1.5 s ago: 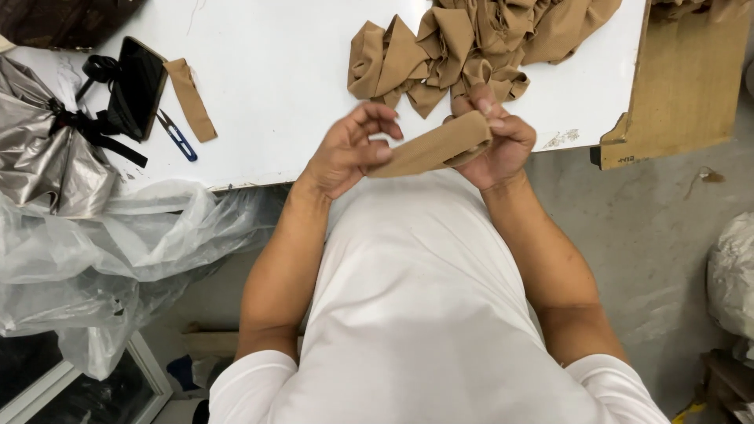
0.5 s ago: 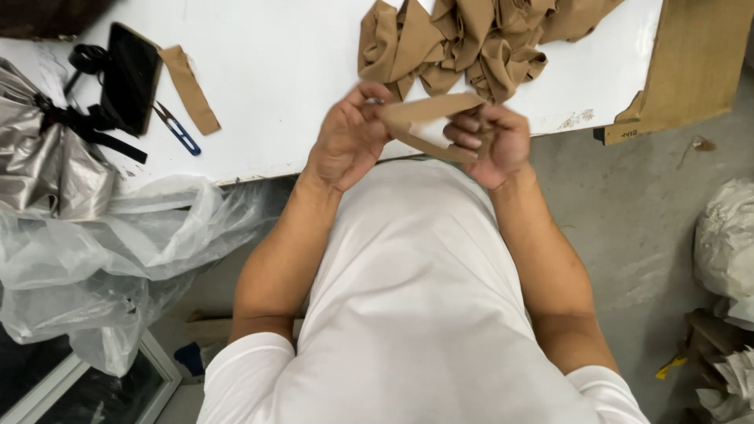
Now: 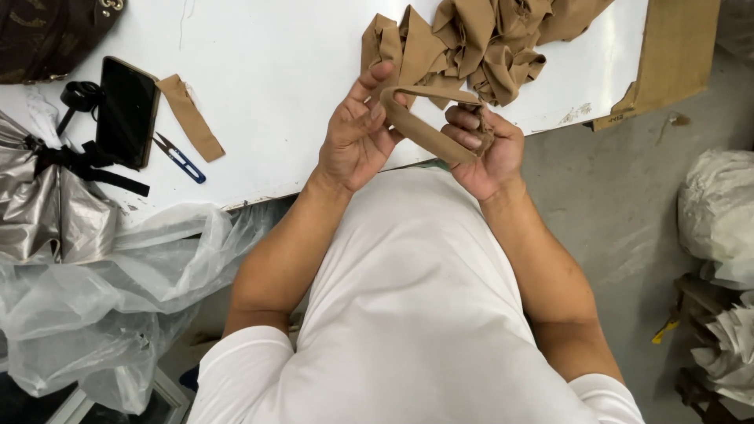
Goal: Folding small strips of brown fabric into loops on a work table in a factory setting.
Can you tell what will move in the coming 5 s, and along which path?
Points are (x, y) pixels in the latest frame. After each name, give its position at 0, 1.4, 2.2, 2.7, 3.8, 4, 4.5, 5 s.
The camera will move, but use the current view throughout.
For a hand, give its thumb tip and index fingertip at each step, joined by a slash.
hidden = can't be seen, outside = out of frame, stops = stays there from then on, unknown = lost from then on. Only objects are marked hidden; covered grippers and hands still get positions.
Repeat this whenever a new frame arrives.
brown fabric loop strip: (431, 122) outside hidden hidden hidden hidden hidden hidden
brown fabric loop strip: hidden hidden hidden hidden (366, 130) (475, 130) (477, 141) (457, 128)
left hand: (386, 111)/(390, 70) outside unknown
right hand: (481, 110)/(478, 114) outside (438, 126)/(439, 122) (435, 118)/(439, 110) (408, 126)/(396, 123) (431, 130)/(419, 119) (432, 150)/(432, 118) (504, 109)/(490, 102)

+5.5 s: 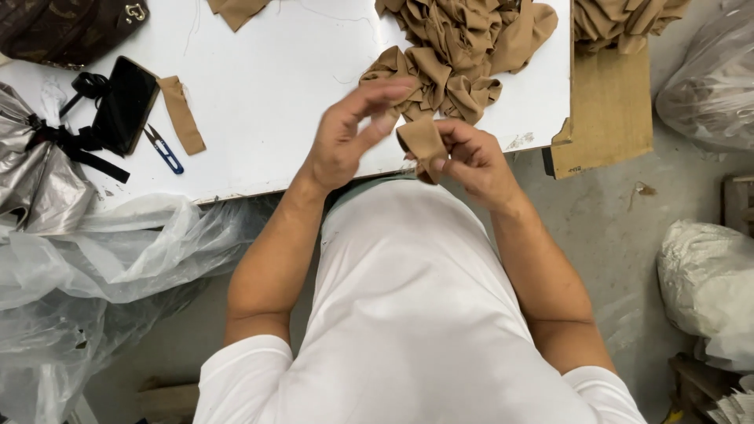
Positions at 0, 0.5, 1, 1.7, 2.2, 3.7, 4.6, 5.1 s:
brown fabric loop strip: (422, 144) (428, 149) (382, 129) (324, 89) (293, 62) (263, 10) (278, 28) (273, 45)
left hand: (393, 120)/(404, 82) (390, 151)/(403, 153) (349, 113)/(354, 106) (282, 88)/(289, 49) (242, 70)/(263, 53) outside (232, 18)/(238, 7) (238, 34)/(236, 11)
right hand: (431, 158)/(421, 126) (463, 125)/(447, 128) (424, 114)/(421, 135) (367, 71)/(365, 90) (336, 34)/(339, 51) outside/(297, 16) (327, 18)/(302, 29) (320, 42)/(306, 57)

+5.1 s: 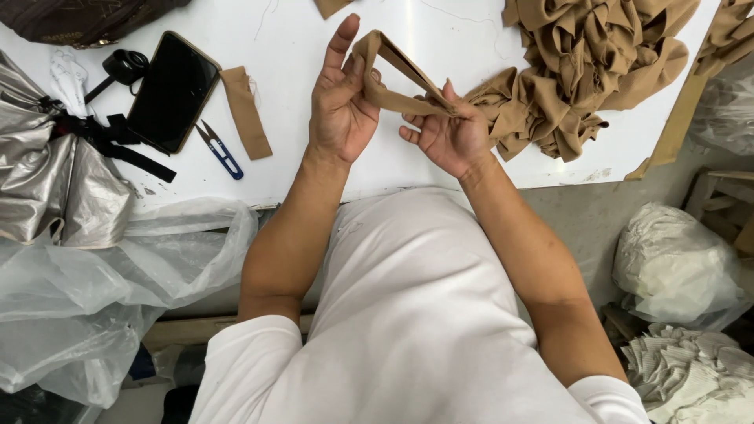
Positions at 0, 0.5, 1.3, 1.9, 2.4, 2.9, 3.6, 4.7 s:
brown fabric loop strip: (398, 80) (448, 96) (393, 73) (334, 1) outside outside stops
brown fabric loop strip: hidden hidden hidden hidden hidden (507, 130) (560, 158) (571, 224)
left hand: (362, 65)/(354, 24) (390, 100)/(398, 71) (354, 80)/(344, 41) (306, 14)/(301, 3) (304, 30)/(291, 7) (498, 131)/(497, 125) (554, 132)/(548, 131) (598, 207)/(584, 210)
right hand: (449, 80)/(428, 94) (499, 67)/(481, 88) (429, 52)/(453, 58) unknown

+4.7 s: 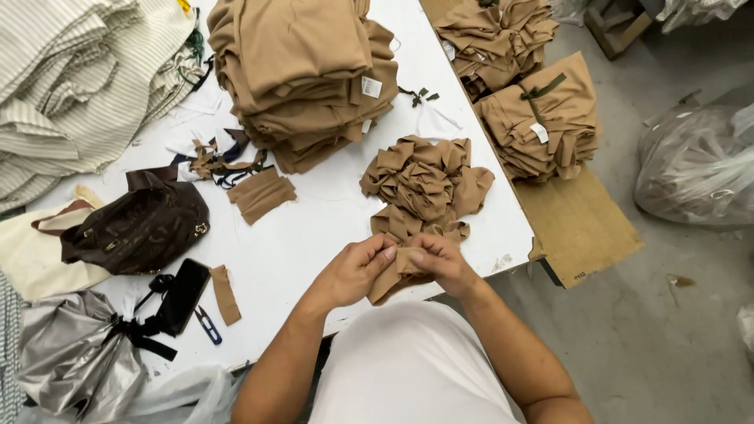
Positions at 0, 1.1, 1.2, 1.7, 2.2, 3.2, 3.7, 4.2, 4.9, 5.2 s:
brown fabric loop strip: (398, 271) (427, 266) (428, 259) (395, 264) (376, 266) (358, 264) (339, 260) (275, 210) (268, 209) (268, 209)
left hand: (392, 248)/(398, 257) (397, 273)/(403, 257) (386, 261)/(397, 240) (365, 246)/(363, 223) (354, 253)/(345, 230) (312, 260)/(315, 242) (303, 267)/(306, 246) (252, 226)/(252, 208) (230, 217)/(220, 205) (177, 281)/(175, 274)
right hand: (411, 256)/(407, 263) (461, 225)/(450, 241) (463, 217)/(452, 233) (413, 248)/(405, 256) (400, 259)/(392, 263) (402, 251)/(395, 251) (361, 241)/(368, 248) (297, 199)/(295, 191) (304, 194)/(307, 181) (368, 238)/(372, 234)

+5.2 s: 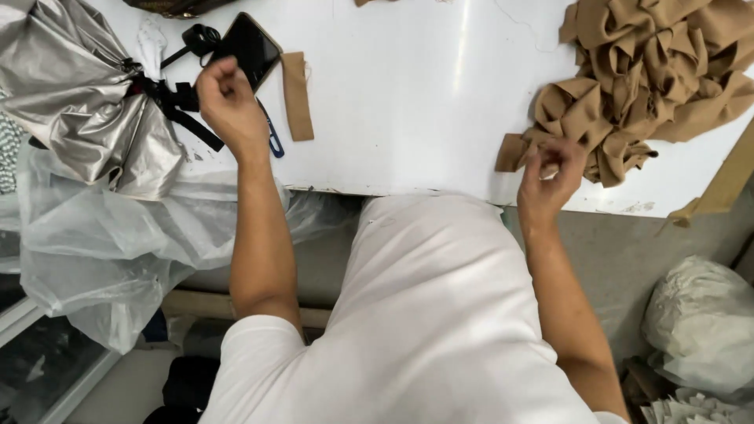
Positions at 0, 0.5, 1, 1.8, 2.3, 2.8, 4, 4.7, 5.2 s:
brown fabric loop strip: (518, 151) (526, 162) (519, 190) (532, 212) (521, 210) (549, 225) (521, 192) (463, 164) (384, 130)
left hand: (236, 74)/(234, 63) (508, 167)/(499, 145) (503, 162)/(496, 171) (511, 193)/(516, 175) (492, 168)/(496, 164) (518, 194)/(522, 195) (476, 158)/(494, 131) (444, 158)/(444, 144) (354, 149)/(347, 147)
right hand: (533, 144)/(543, 143) (518, 177)/(533, 167) (522, 185)/(524, 166) (531, 221)/(549, 175) (506, 226)/(520, 190) (569, 238)/(572, 204) (559, 206)/(556, 167) (490, 179)/(494, 168) (425, 107)/(413, 98)

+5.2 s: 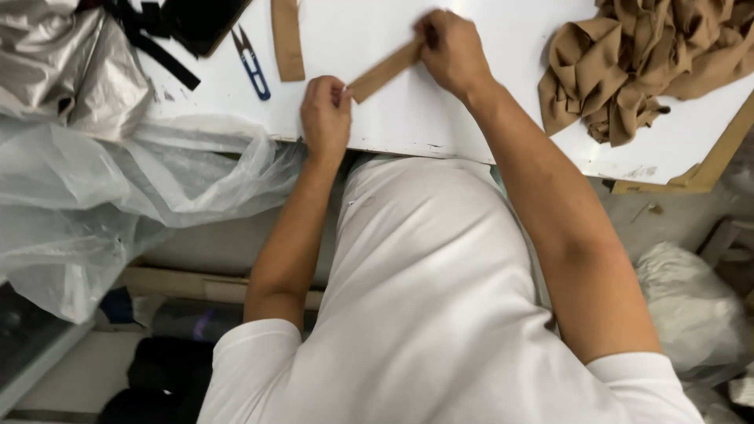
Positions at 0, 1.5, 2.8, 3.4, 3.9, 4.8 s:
brown fabric loop strip: (385, 71) (310, 31) stops
wide brown fabric piece: (714, 73) hidden outside (630, 114) (561, 96) (545, 117)
left hand: (351, 93)/(344, 89) (267, 94)/(268, 79) (467, 110)/(468, 97) (507, 93)/(504, 84) (515, 73)/(521, 61) (526, 101)/(535, 80)
right hand: (432, 46)/(419, 34) (558, 145)/(565, 132) (748, 78)/(742, 82) (647, 115)/(654, 97) (559, 113)/(577, 95) (535, 132)/(539, 121)

